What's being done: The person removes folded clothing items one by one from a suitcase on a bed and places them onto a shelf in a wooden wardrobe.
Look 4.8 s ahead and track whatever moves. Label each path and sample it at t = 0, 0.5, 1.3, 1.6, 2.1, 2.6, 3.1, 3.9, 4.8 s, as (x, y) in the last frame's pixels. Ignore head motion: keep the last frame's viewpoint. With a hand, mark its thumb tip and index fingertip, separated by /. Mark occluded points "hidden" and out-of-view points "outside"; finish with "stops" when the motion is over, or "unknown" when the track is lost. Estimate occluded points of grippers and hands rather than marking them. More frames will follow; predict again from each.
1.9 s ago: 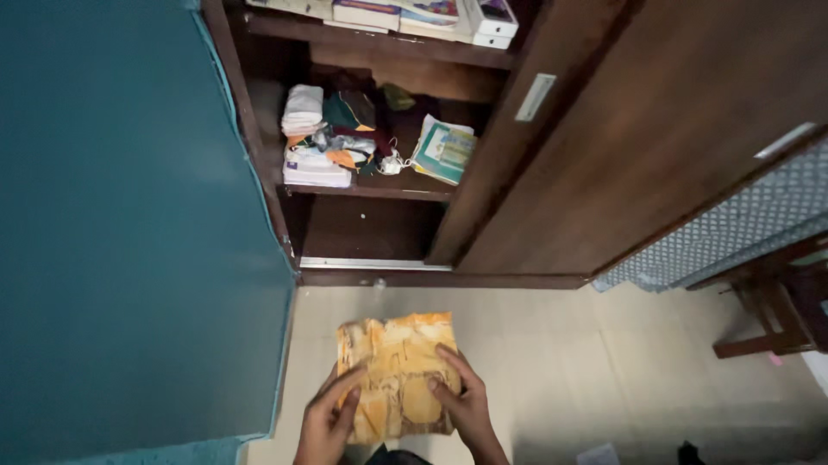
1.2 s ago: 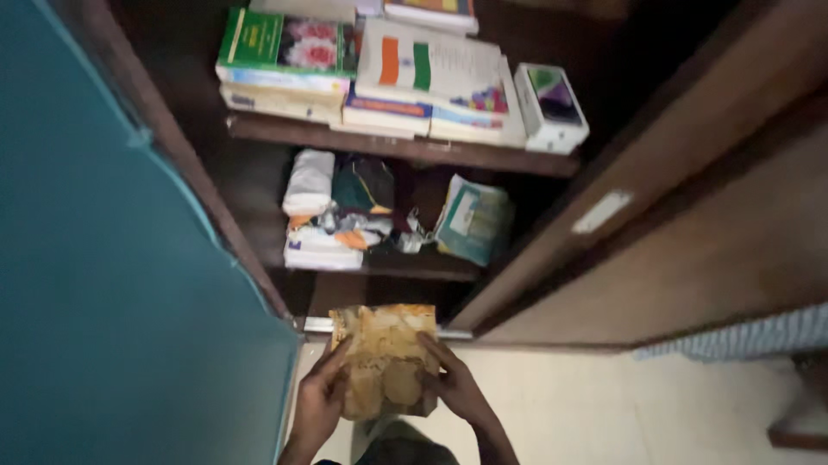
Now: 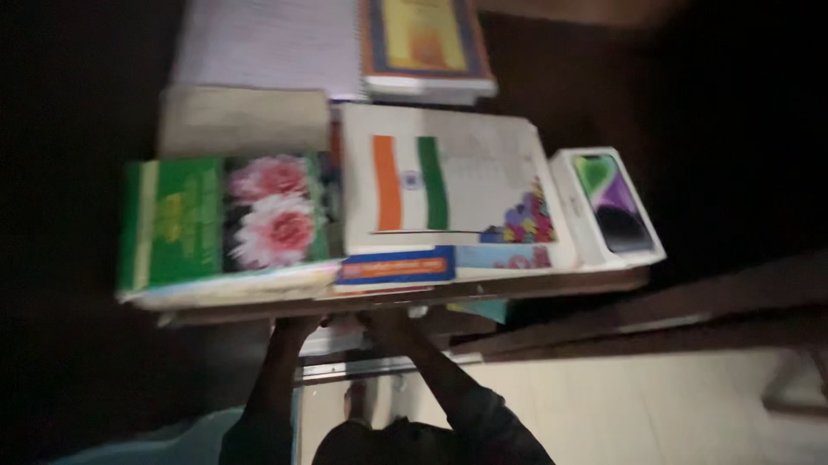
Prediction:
left hand: (316, 294)/(308, 282) (491, 345)/(497, 313) outside outside outside outside outside unknown
right hand: (357, 319)/(360, 310) (450, 370)/(469, 339) outside outside outside outside outside unknown

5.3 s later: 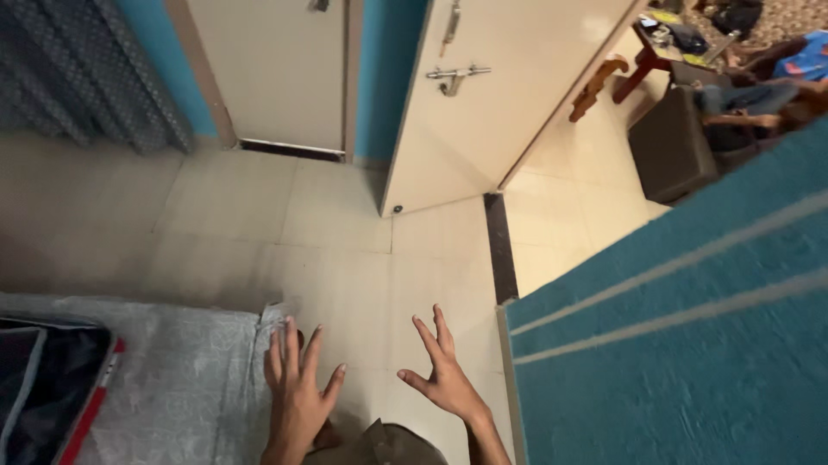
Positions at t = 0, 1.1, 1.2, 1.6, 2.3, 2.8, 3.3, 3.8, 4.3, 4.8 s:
left hand: (343, 365)/(318, 326) (269, 184)/(226, 177) (252, 177)/(208, 171) (131, 110)/(79, 102) outside outside outside outside outside outside
right hand: (397, 375)/(412, 317) (301, 144)/(284, 110) (282, 140)/(262, 104) (188, 105)/(159, 67) outside outside outside outside outside outside

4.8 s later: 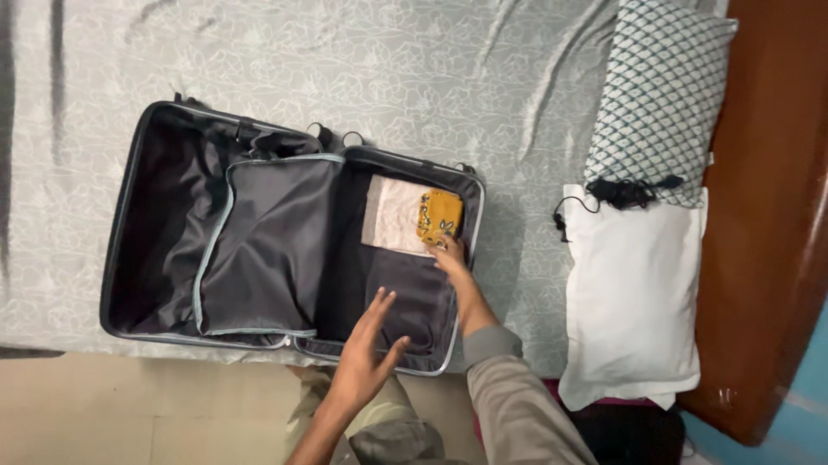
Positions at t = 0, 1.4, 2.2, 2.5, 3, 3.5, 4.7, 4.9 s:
mustard floral-print cloth: (440, 217) (417, 298) outside outside outside outside outside outside
left hand: (405, 341)/(390, 294) (333, 436)/(306, 394) outside outside outside outside outside outside
right hand: (423, 243)/(433, 231) (419, 323)/(430, 312) outside outside outside outside outside outside

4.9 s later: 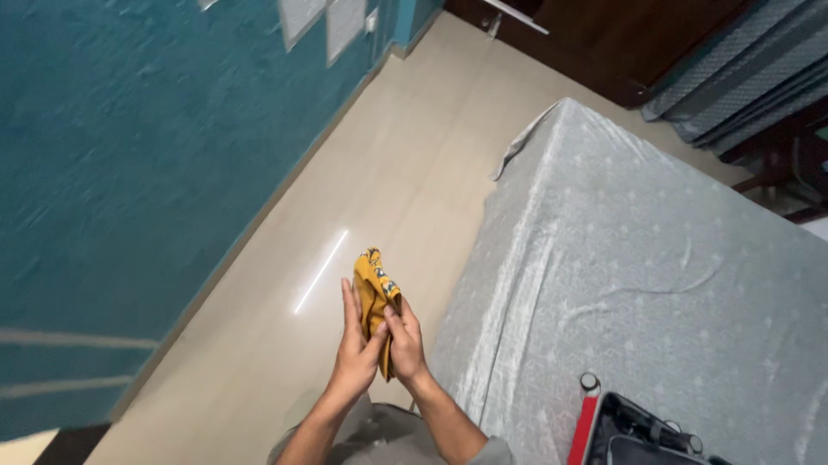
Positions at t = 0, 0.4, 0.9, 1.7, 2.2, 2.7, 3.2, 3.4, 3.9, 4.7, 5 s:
mustard floral-print cloth: (376, 304) (394, 179) (430, 46) outside outside outside outside outside outside outside outside
left hand: (383, 323)/(342, 281) (374, 207)/(375, 187) (390, 77)/(400, 80) (485, 3)/(492, 9) outside outside outside outside outside outside outside
right hand: (389, 308)/(380, 287) (412, 207)/(399, 196) (484, 112)/(474, 108) (569, 10)/(560, 12) outside outside outside outside outside outside outside

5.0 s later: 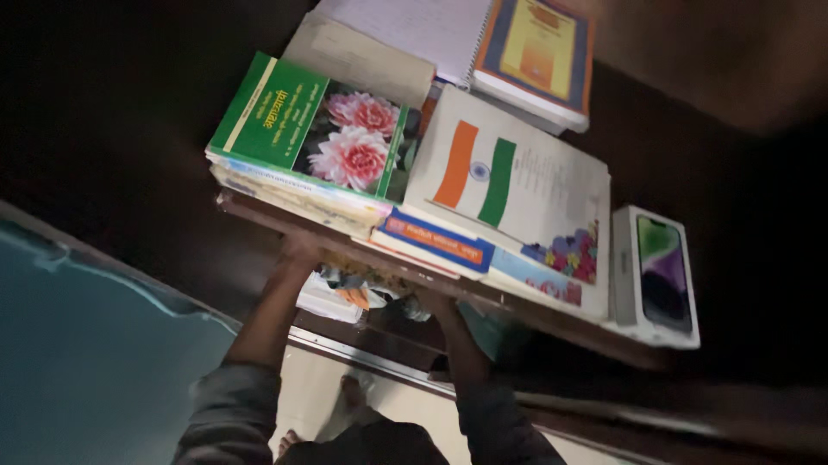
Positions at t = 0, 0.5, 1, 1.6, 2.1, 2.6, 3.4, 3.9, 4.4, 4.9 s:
mustard floral-print cloth: (362, 274) (346, 257) (346, 257) hidden hidden hidden hidden hidden hidden hidden
left hand: (335, 227)/(336, 201) (295, 398)/(262, 377) outside outside outside unknown
right hand: (410, 276)/(417, 258) (346, 361)/(339, 344) outside/(148, 450) outside outside outside unknown

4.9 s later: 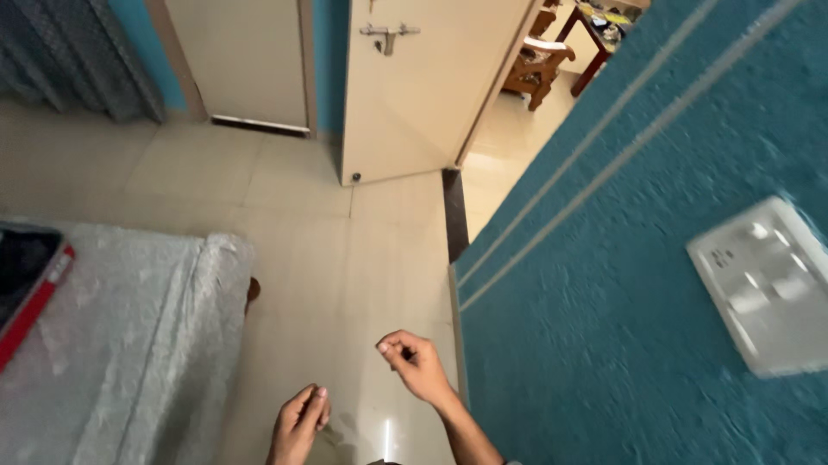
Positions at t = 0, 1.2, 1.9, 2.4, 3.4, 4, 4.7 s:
left hand: (322, 391)/(323, 412) (260, 135)/(264, 137) (189, 49)/(186, 48) (135, 64)/(121, 62) outside outside outside
right hand: (383, 348)/(383, 351) (319, 118)/(317, 117) (235, 63)/(236, 66) (151, 47)/(150, 50) outside outside outside

